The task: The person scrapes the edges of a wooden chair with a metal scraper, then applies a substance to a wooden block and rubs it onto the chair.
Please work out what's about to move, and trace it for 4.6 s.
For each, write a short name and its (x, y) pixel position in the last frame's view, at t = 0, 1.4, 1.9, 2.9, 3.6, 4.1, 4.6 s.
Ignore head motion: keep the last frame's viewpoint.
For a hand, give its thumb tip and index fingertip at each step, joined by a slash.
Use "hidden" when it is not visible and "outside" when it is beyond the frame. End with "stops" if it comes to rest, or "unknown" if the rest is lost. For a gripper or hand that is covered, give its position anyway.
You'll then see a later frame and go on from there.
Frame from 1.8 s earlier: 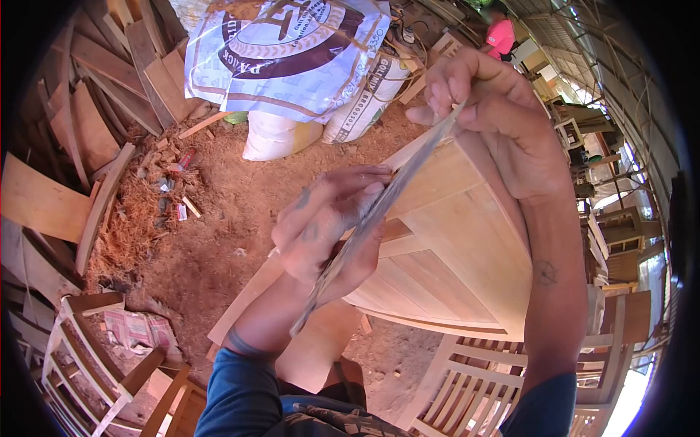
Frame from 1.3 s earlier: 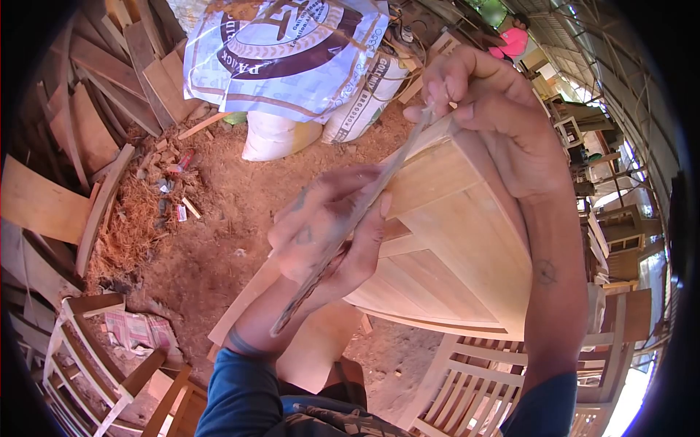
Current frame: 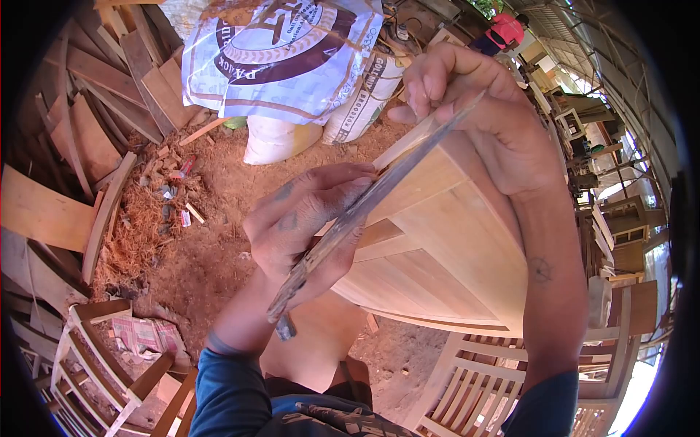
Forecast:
stained metal scraper plate: (366, 208) (369, 174) (215, 136) (206, 280) (239, 182) (326, 164) (364, 231)
light wooden framed panel: (429, 243) (425, 245) (406, 238) (349, 235) (376, 237) (407, 233) (427, 246)
left hand: (365, 208)/(358, 181) (360, 189)/(358, 181) (279, 183)/(251, 147) (223, 292)/(219, 282) (291, 219)/(279, 189) (381, 181)/(376, 145) (390, 187)/(379, 154)
right hand: (445, 118)/(433, 96) (440, 115)/(431, 94) (427, 127)/(418, 117) (402, 126)/(392, 85) (418, 107)/(400, 113) (430, 123)/(401, 117) (433, 123)/(406, 121)

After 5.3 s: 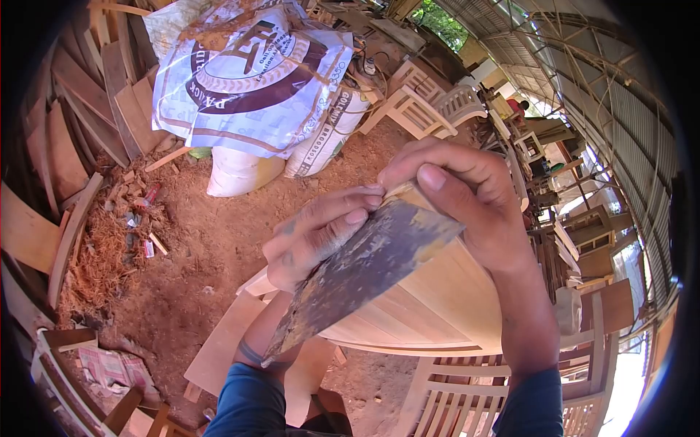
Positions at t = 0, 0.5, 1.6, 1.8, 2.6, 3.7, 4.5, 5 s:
stained metal scraper plate: (359, 265) (348, 257) (347, 278) (351, 279) (355, 216) (221, 277) (302, 257) (325, 267)
light wooden framed panel: (416, 295) hidden (416, 297) (416, 298) (402, 285) (393, 298) (396, 265) (401, 268)
left hand: (374, 231)/(370, 200) (377, 230)/(365, 196) (368, 241)/(367, 207) (365, 243)/(363, 212) (378, 208)/(367, 190) (257, 298)/(244, 278) (347, 240)/(341, 210) (357, 234)/(347, 206)

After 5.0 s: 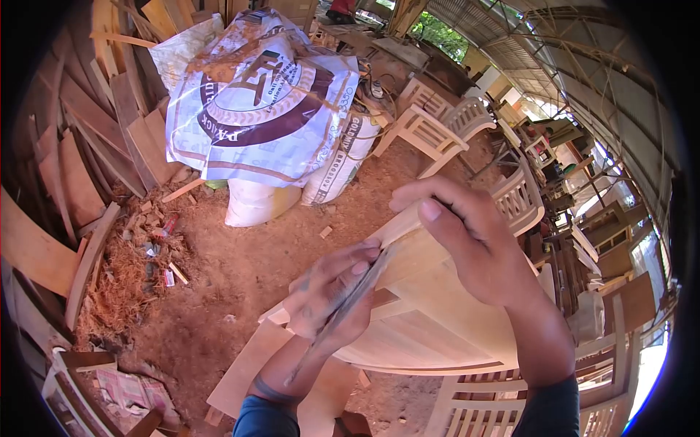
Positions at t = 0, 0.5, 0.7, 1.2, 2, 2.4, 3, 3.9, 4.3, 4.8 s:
stained metal scraper plate: (345, 307) (338, 303) (373, 293) (379, 293) (361, 309) (375, 297) (374, 300) (325, 261) (296, 283) (339, 310)
light wooden framed panel: (416, 309) (420, 317) (418, 321) (418, 327) (418, 317) (426, 314) (427, 309) (427, 308) (422, 308) (421, 307)
left hand: (374, 273)/(363, 249) (373, 265)/(369, 252) (382, 262)/(379, 241) (387, 271)/(382, 245) (372, 278)/(362, 262) (377, 279)/(368, 257) (371, 285)/(364, 262) (364, 279)/(355, 251) (350, 283)/(319, 253) (367, 276)/(356, 258)
right hand: (423, 208)/(416, 207) (428, 200)/(414, 206) (426, 206)/(414, 210) (424, 210)/(412, 212) (424, 204)/(413, 206) (426, 202)/(410, 204) (425, 201)/(412, 203) (431, 194)/(418, 204) stops

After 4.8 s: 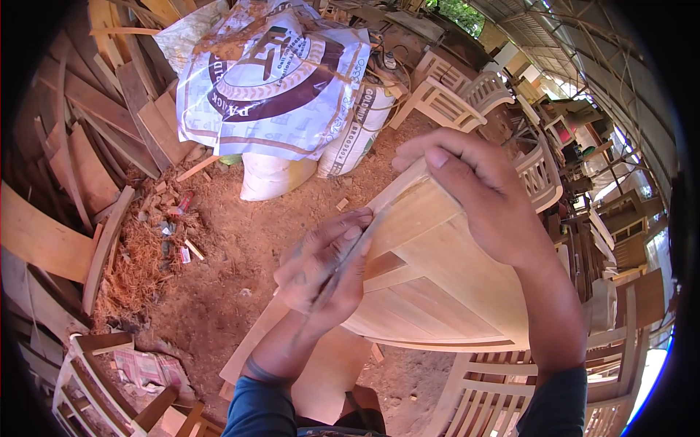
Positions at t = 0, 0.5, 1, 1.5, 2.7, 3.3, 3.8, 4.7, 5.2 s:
stained metal scraper plate: (337, 276) (301, 225) (340, 266) (327, 227) (344, 252) (334, 223) (347, 202) (383, 235) (398, 214)
light wooden framed panel: (422, 275) (421, 276) (426, 277) (427, 276) (422, 278) (432, 280) (438, 275) stops
left hand: (368, 242)/(354, 221) (353, 236)/(317, 207) (366, 236)/(356, 219) (367, 237)/(353, 207) (370, 233)/(363, 220) (379, 227)/(353, 198) (392, 215)/(376, 182) (392, 208)/(384, 193) (398, 198)/(387, 185)
right hand: (427, 152)/(411, 159) (430, 158)/(405, 159) (432, 158)/(407, 159) (430, 156)/(408, 160) (428, 151)/(411, 158) (436, 151)/(412, 159) (442, 144)/(413, 149) stops

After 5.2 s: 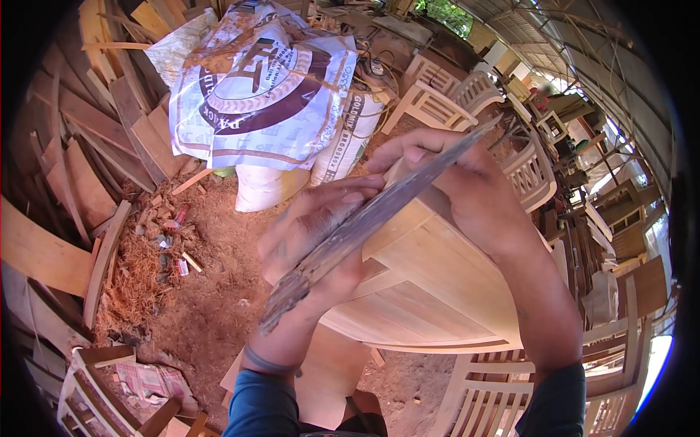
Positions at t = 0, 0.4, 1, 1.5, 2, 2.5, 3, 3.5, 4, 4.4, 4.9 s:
stained metal scraper plate: (366, 222) (327, 197) (368, 250) (331, 181) (320, 202) (320, 213) (307, 146) (330, 205) (343, 141) (250, 153) (254, 284)
light wooden framed panel: (409, 277) (407, 279) (414, 281) (410, 279) (406, 283) (407, 284) (401, 291) (404, 289) (399, 292) (394, 293) (379, 293)
left hand: (367, 206)/(354, 195) (358, 214)/(344, 190) (369, 225)/(362, 205) (364, 209)/(333, 174) (352, 222)/(329, 197) (360, 217)/(341, 200) (347, 204)/(329, 161) (361, 217)/(343, 187) (358, 203)/(353, 165) (294, 200)/(292, 177) (282, 310)/(273, 296)
right hand: (412, 153)/(390, 165) (416, 152)/(388, 162) (414, 158)/(385, 169) (416, 155)/(392, 164) (413, 158)/(386, 167) (408, 161)/(384, 169) (408, 163)/(383, 171) (405, 166)/(382, 174) (401, 166)/(385, 168) (383, 192)/(384, 178) (376, 239)/(365, 178)

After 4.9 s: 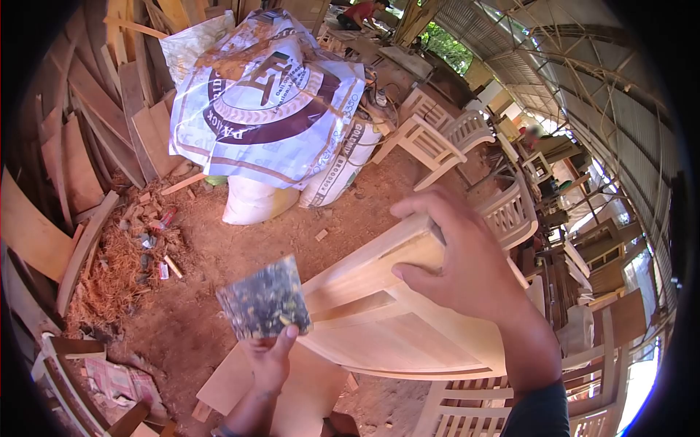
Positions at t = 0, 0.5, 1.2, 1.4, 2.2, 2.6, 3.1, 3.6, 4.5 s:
stained metal scraper plate: (265, 298) (265, 327) (387, 296) (363, 293) (381, 290) (328, 231) (349, 240) (380, 285) (348, 252)
light wooden framed panel: (408, 310) (397, 304) (432, 314) (437, 307) (436, 304) (433, 301) (432, 304) (430, 305) (426, 311)
left hand: (292, 326)/(283, 312) (322, 323)/(306, 299) (393, 256)/(392, 237) (392, 252)/(391, 237) (405, 249)/(406, 244) (383, 240)/(365, 217) (395, 247)/(382, 223) (398, 248)/(395, 227) (384, 250)/(366, 249)
right hand: (406, 265)/(405, 212) (402, 268)/(404, 217) (420, 256)/(418, 208) (418, 253)/(419, 208) (417, 247)/(423, 209) (419, 245)/(421, 206) (417, 249)/(420, 211) (420, 250)/(422, 211) (414, 255)/(419, 214)

